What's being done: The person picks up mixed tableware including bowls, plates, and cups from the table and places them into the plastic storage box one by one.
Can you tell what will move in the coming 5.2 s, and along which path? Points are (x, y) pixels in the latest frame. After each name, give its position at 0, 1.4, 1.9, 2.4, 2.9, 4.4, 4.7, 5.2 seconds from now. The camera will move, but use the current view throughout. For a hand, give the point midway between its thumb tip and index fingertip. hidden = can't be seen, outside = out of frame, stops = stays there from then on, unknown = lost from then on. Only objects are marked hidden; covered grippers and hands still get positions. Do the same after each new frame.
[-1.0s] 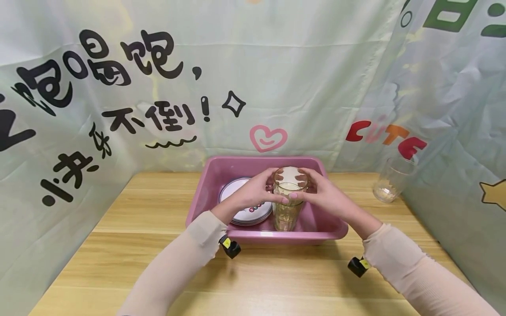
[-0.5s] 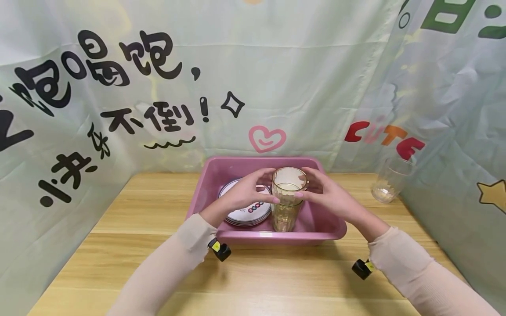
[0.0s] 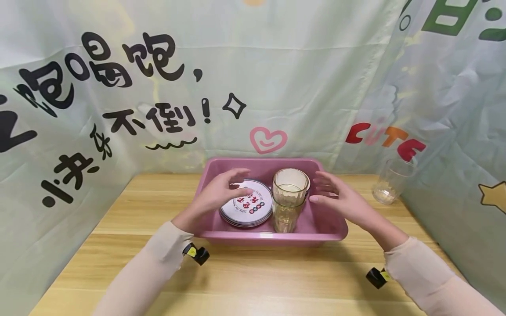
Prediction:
clear plastic cup: (393, 182) (393, 182) (393, 182) (392, 181) (391, 180) (390, 173) (386, 169) (376, 163)
left hand: (255, 181) (207, 192) stops
right hand: (318, 185) (394, 184) (409, 182) (414, 178) (414, 173) (406, 164) (403, 159) (391, 153)

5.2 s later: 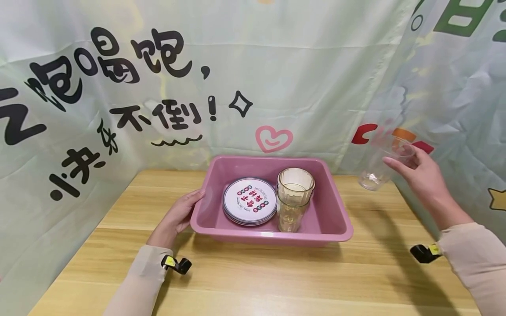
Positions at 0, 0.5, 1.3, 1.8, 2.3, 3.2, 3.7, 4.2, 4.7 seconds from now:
clear plastic cup: (384, 164) (372, 157) (351, 147) (334, 143) (315, 141) (305, 158) (301, 167) (300, 172) hidden
left hand: (210, 192) (209, 187) (241, 148) (282, 128) (306, 119) (306, 137) (302, 149) (298, 157) unknown
right hand: (398, 154) (390, 142) (369, 130) (352, 123) (332, 124) (316, 142) (313, 152) (310, 160) unknown

